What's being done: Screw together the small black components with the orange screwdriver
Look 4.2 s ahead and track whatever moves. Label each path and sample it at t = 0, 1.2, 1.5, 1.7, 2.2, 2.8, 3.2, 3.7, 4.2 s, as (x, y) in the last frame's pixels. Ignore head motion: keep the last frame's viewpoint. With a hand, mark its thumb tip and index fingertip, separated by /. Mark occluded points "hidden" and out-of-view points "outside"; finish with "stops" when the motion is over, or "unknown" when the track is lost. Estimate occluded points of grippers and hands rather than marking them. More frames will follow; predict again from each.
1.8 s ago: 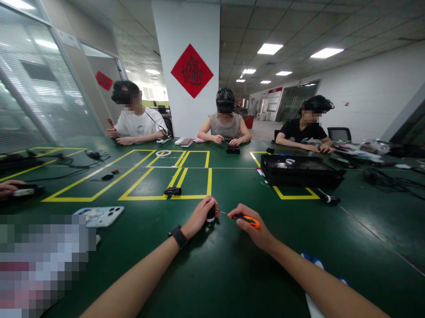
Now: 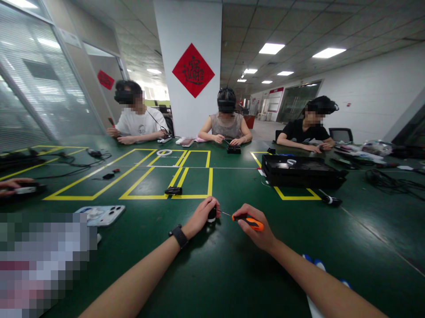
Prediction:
orange-handled screwdriver: (250, 222) (243, 231) (237, 241) (226, 217) (232, 234) (256, 209) (233, 210) (227, 206) (232, 205)
small black component with white ring: (212, 216) (209, 217) (210, 217) (216, 214) (219, 217) (220, 220) (216, 214) (222, 214) (224, 214)
left hand: (216, 200)/(220, 207) (214, 204)/(217, 210) (215, 199)/(216, 212) (219, 195)/(221, 209) (225, 198)/(226, 213) (225, 198)/(226, 213) (213, 191)/(216, 204) (217, 196)/(223, 208) (222, 195)/(224, 206)
right hand: (241, 222)/(236, 219) (232, 230)/(229, 223) (224, 236)/(221, 233) (219, 220)/(216, 214) (223, 236)/(225, 235) (254, 205)/(248, 209) (235, 210)/(227, 206) (220, 217)/(218, 208) (221, 217)/(221, 202)

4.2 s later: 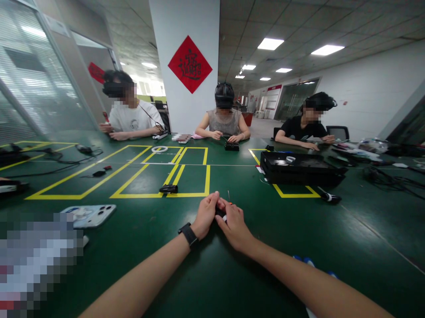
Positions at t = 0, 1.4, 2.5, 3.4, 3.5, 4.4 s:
orange-handled screwdriver: (230, 203) hidden (232, 214) stops
small black component with white ring: (221, 213) (221, 219) (223, 226) (251, 234) (257, 239) (315, 203)
left hand: (219, 193)/(222, 205) (212, 187)/(222, 189) (226, 197)/(226, 207) (212, 200)/(213, 200) (212, 200)/(213, 200) (216, 203)/(216, 201)
right hand: (218, 216)/(218, 201) (221, 207)/(219, 203) (231, 200)/(227, 202) (245, 237)/(247, 224) (253, 223)/(251, 224) (313, 205)/(312, 200)

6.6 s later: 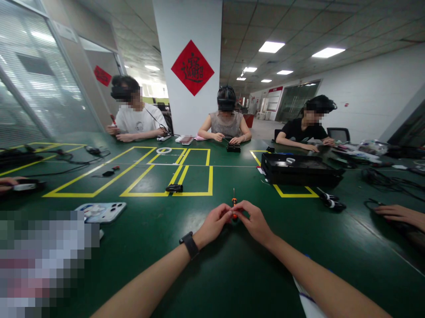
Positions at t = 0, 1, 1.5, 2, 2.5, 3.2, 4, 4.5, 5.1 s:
small black component with white ring: (333, 203) (333, 203) (337, 205) (335, 204) (336, 204) (339, 206) (339, 206) (336, 204) (341, 210)
right hand: (235, 212)/(231, 211) (347, 207)/(347, 205) (345, 205)/(343, 203) (322, 202)/(339, 201) (323, 204)/(341, 200) (330, 207)/(337, 203) (331, 206)/(336, 203) (330, 206)/(337, 203) (329, 207)/(333, 202)

